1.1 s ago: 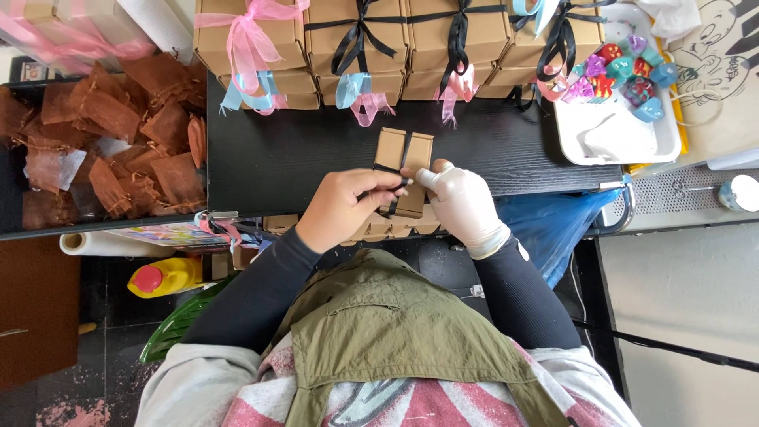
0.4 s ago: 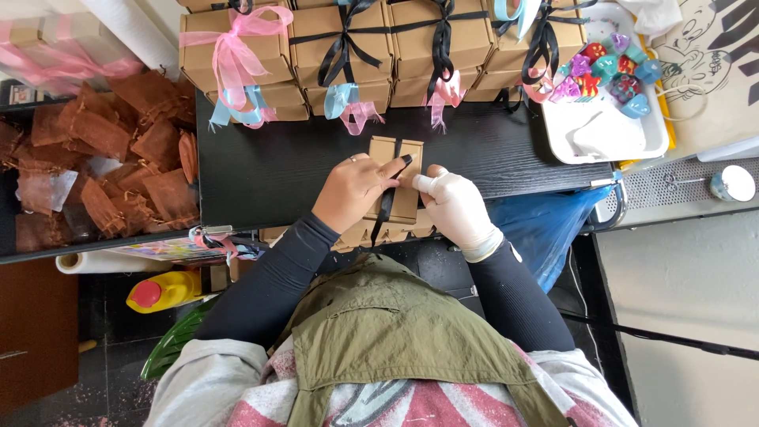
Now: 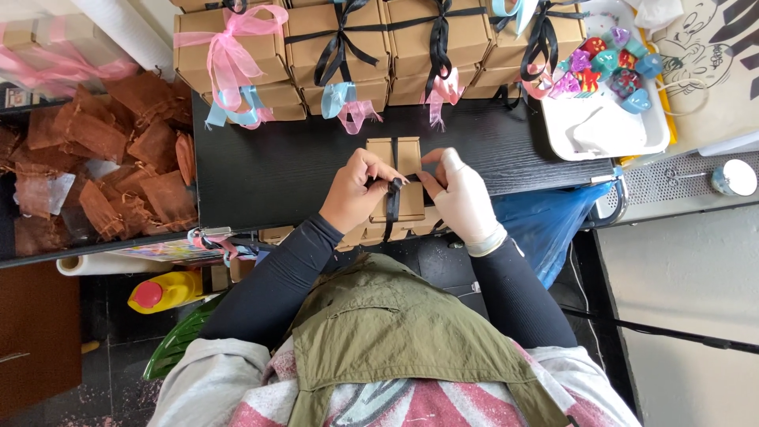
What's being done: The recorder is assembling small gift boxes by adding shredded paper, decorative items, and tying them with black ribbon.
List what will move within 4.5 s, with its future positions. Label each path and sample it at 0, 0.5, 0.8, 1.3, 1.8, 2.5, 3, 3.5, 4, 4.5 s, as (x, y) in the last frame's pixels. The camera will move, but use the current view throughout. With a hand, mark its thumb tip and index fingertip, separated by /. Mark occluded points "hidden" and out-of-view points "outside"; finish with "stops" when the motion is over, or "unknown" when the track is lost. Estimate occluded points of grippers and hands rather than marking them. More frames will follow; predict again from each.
small brown cardboard gift box: (395, 179) (394, 181) (389, 178) (389, 186) (395, 195) (393, 182) (390, 182) (388, 183) (394, 163) (423, 164)
black ribbon: (396, 184) (399, 186) (398, 181) (401, 183) (398, 182) (393, 182) (391, 182) (390, 183) (393, 185) (413, 159)
left hand: (388, 180)/(373, 173) (398, 185)/(420, 157) (399, 182)/(395, 130) (394, 182)/(400, 172) (398, 185)/(397, 154) (346, 180)/(303, 138) (342, 182)/(315, 157) (343, 185)/(324, 167) (369, 216)/(368, 205) (318, 197)/(319, 195)
right hand: (419, 174)/(429, 165) (434, 148)/(435, 170) (398, 202)/(406, 201) (411, 188)/(421, 185) (405, 193)/(414, 169) (443, 174)/(441, 183) (459, 165)/(460, 181) (448, 162)/(445, 171) (397, 208)/(405, 157) (419, 201)/(416, 133)

